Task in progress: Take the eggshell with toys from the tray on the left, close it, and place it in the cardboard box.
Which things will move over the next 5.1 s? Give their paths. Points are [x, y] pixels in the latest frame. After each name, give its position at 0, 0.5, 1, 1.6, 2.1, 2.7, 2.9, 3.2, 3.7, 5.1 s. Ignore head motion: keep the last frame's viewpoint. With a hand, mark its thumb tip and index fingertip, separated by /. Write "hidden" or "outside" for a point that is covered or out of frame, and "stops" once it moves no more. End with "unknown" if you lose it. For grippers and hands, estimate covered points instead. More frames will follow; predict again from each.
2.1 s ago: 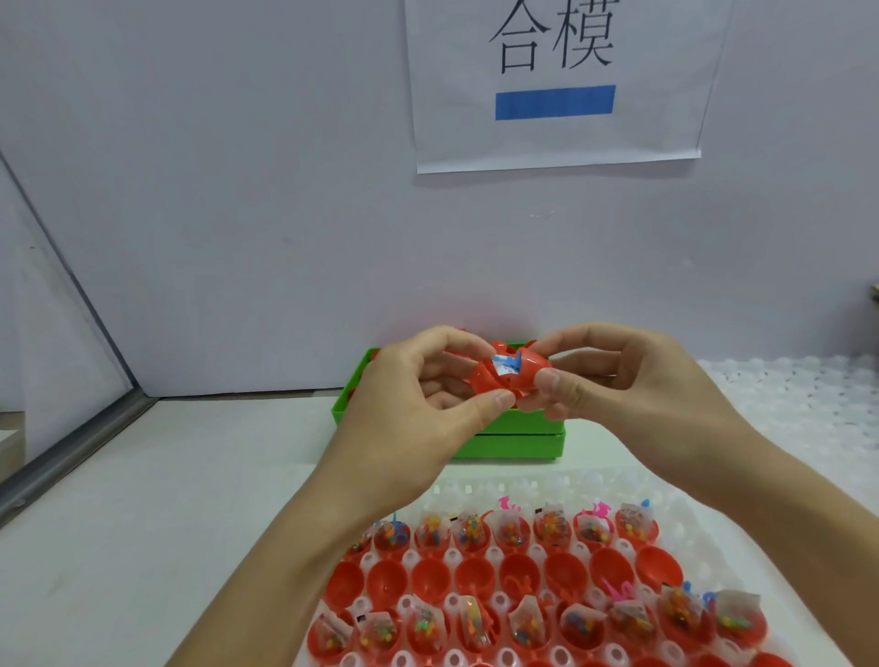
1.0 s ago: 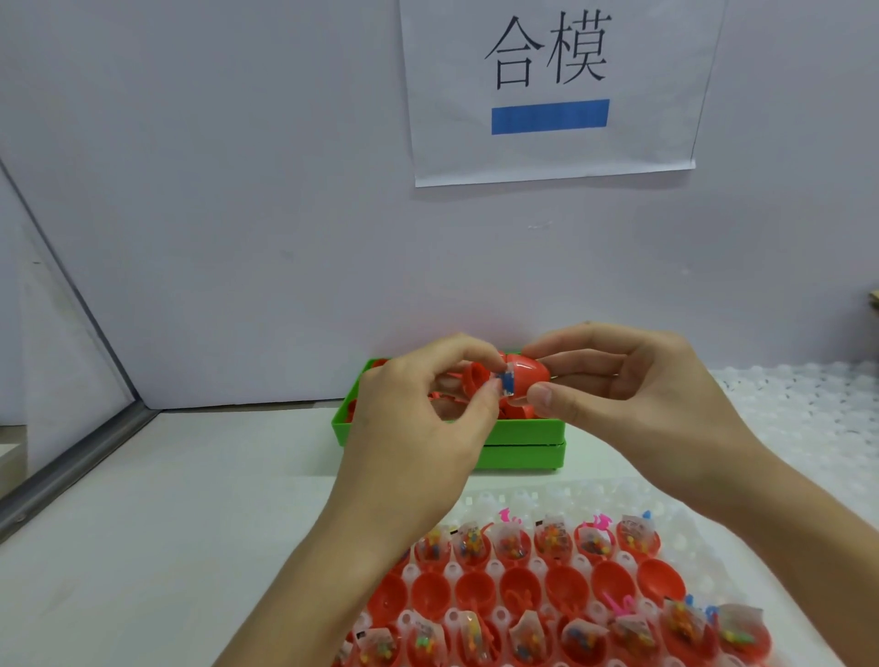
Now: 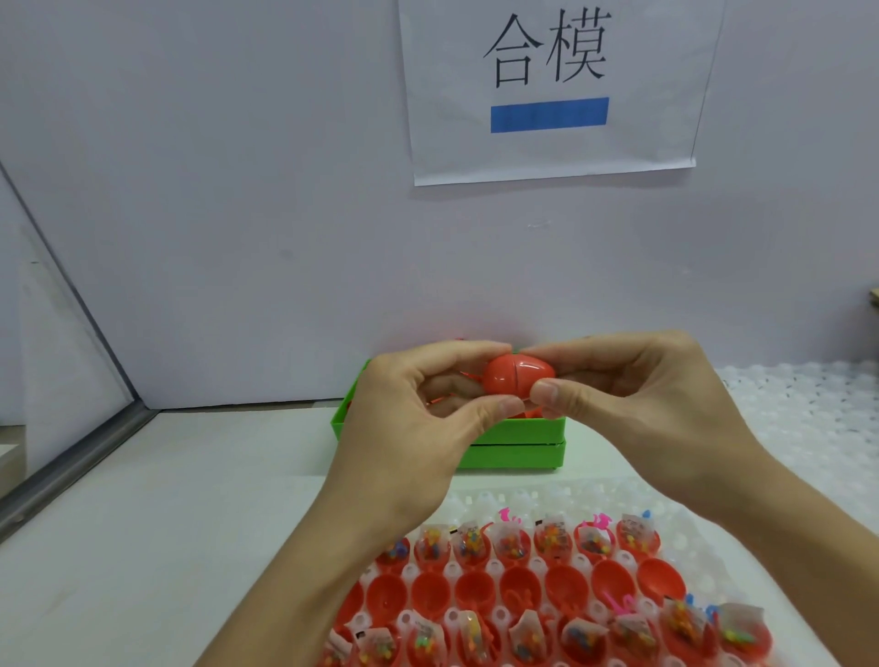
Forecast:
red plastic toy egg: [518, 375] [523, 372] [504, 378] [504, 380] [521, 371] [517, 380] [515, 380] [518, 383] [520, 397] [531, 380]
left hand: [525, 406]/[519, 347] [521, 395]/[520, 337] [509, 396]/[526, 367] [514, 388]/[530, 357] [530, 400]/[523, 341] [532, 412]/[526, 355] [536, 404]/[520, 350] [540, 413]/[525, 354] [519, 416]/[531, 378] [564, 403]/[563, 343]
right hand: [538, 397]/[517, 363] [544, 380]/[521, 360] [526, 393]/[503, 368] [520, 396]/[502, 366] [542, 385]/[516, 356] [538, 395]/[519, 350] [539, 397]/[520, 355] [533, 396]/[518, 358] [536, 409]/[511, 378] [538, 391]/[487, 371]

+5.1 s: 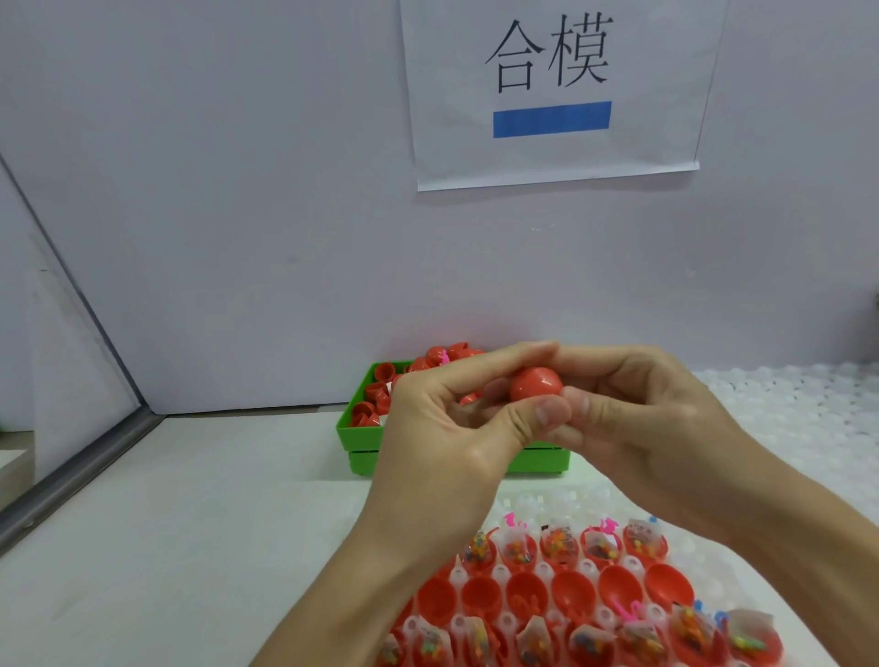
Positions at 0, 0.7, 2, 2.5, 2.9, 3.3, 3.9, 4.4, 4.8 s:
red plastic toy egg: [536, 385] [511, 397] [525, 386] [530, 403] [513, 401] [530, 386] [529, 402] [538, 397] [527, 382]
left hand: [569, 408]/[567, 348] [549, 419]/[534, 369] [548, 413]/[539, 356] [533, 421]/[545, 363] [531, 413]/[528, 369] [556, 415]/[540, 357] [533, 400]/[536, 350] [527, 426]/[559, 369] [549, 404]/[553, 367]
right hand: [543, 396]/[492, 376] [525, 396]/[500, 374] [546, 405]/[537, 366] [546, 415]/[521, 380] [525, 410]/[503, 386] [522, 403]/[503, 375] [535, 399]/[492, 362] [564, 374]/[508, 399] [551, 341]/[485, 396]

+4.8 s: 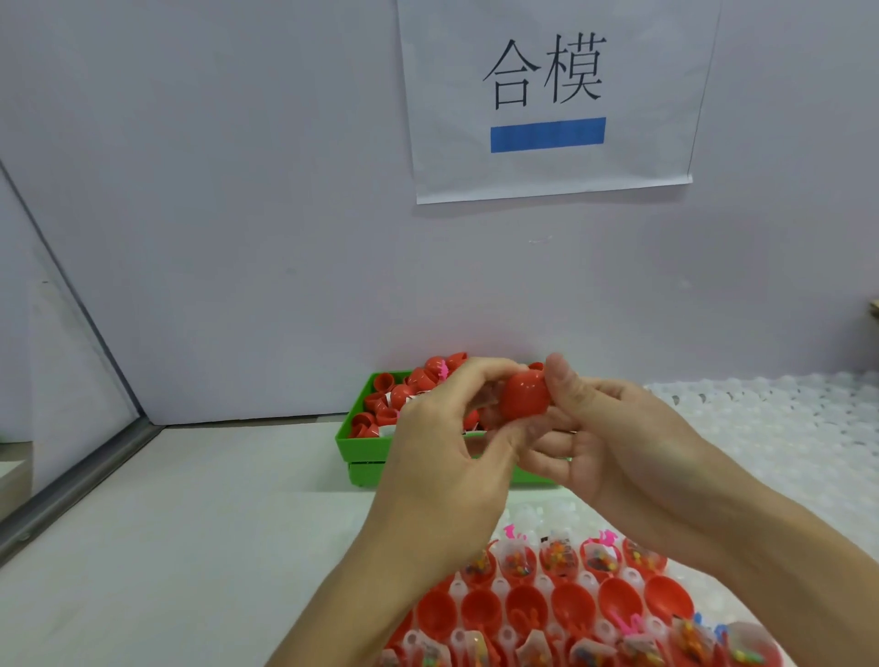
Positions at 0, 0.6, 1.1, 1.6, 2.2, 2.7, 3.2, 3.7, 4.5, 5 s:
red plastic toy egg: [525, 395] [510, 375] [511, 392] [520, 394] [523, 393] [521, 400] [512, 401] [527, 419] [495, 383] [517, 388]
left hand: [547, 417]/[550, 380] [500, 381]/[509, 344] [517, 387]/[509, 369] [534, 390]/[537, 364] [520, 389]/[551, 364] [526, 396]/[550, 385] [548, 402]/[521, 385] [532, 445]/[552, 373] [493, 381]/[515, 382] [499, 377]/[535, 372]
right hand: [548, 355]/[483, 409] [522, 397]/[520, 369] [520, 411]/[520, 368] [532, 410]/[513, 370] [537, 407]/[522, 371] [541, 412]/[510, 384] [482, 426]/[473, 398] [522, 412]/[481, 409] [561, 358]/[531, 415] [523, 404]/[509, 352]

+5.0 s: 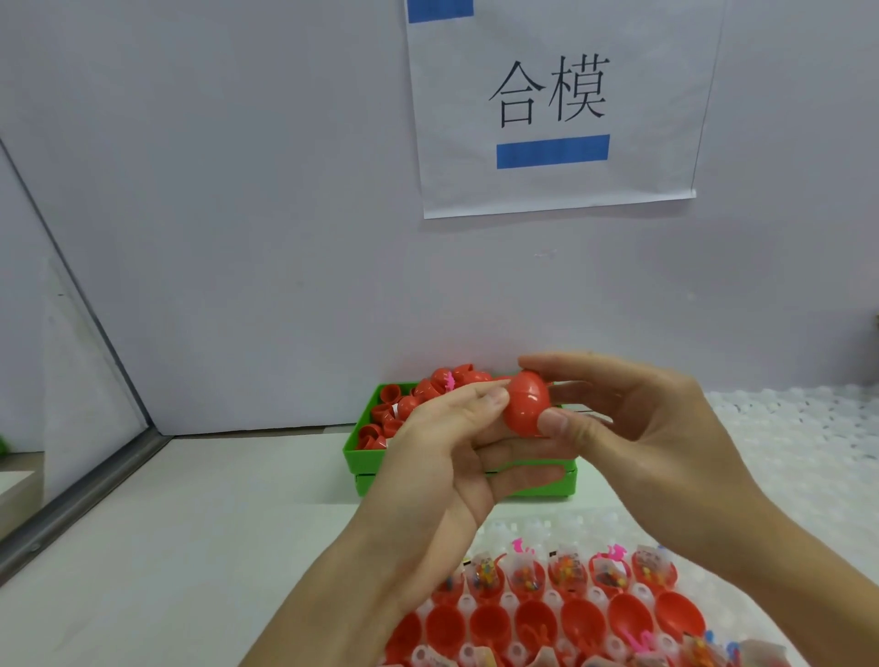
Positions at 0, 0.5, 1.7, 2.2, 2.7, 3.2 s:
red plastic toy egg: [526, 403] [536, 385] [536, 405] [529, 406] [538, 413] [542, 408]
left hand: [508, 392]/[543, 386] [541, 395]/[554, 364] [543, 432]/[548, 389] [550, 426]/[534, 396] [542, 438]/[554, 362] [541, 434]/[549, 359]
right hand: [531, 418]/[518, 367] [549, 433]/[547, 359] [548, 419]/[556, 394] [545, 415]/[539, 394] [546, 422]/[511, 385] [551, 414]/[522, 370]

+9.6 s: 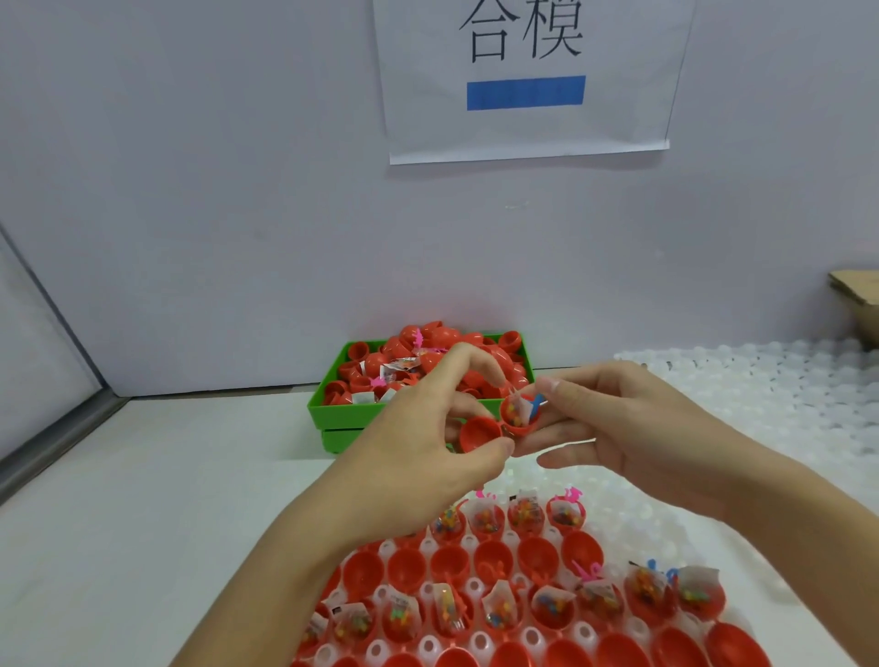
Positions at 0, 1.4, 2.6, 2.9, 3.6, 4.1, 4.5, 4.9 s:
red plastic toy egg: [500, 424] [505, 427] [505, 374] [507, 376] [511, 373] [520, 371] [521, 371] [519, 385]
left hand: [512, 441]/[515, 391] [523, 445]/[530, 402] [536, 396]/[511, 362] [532, 375]/[515, 352] [520, 379]/[508, 358] [532, 403]/[524, 351] [529, 402]/[522, 349] [526, 405]/[522, 360]
right hand: [533, 376]/[501, 414] [541, 388]/[509, 410] [521, 402]/[521, 380] [517, 410]/[525, 380] [522, 399]/[520, 364] [529, 400]/[528, 367] [533, 400]/[528, 365] [532, 406]/[523, 373]

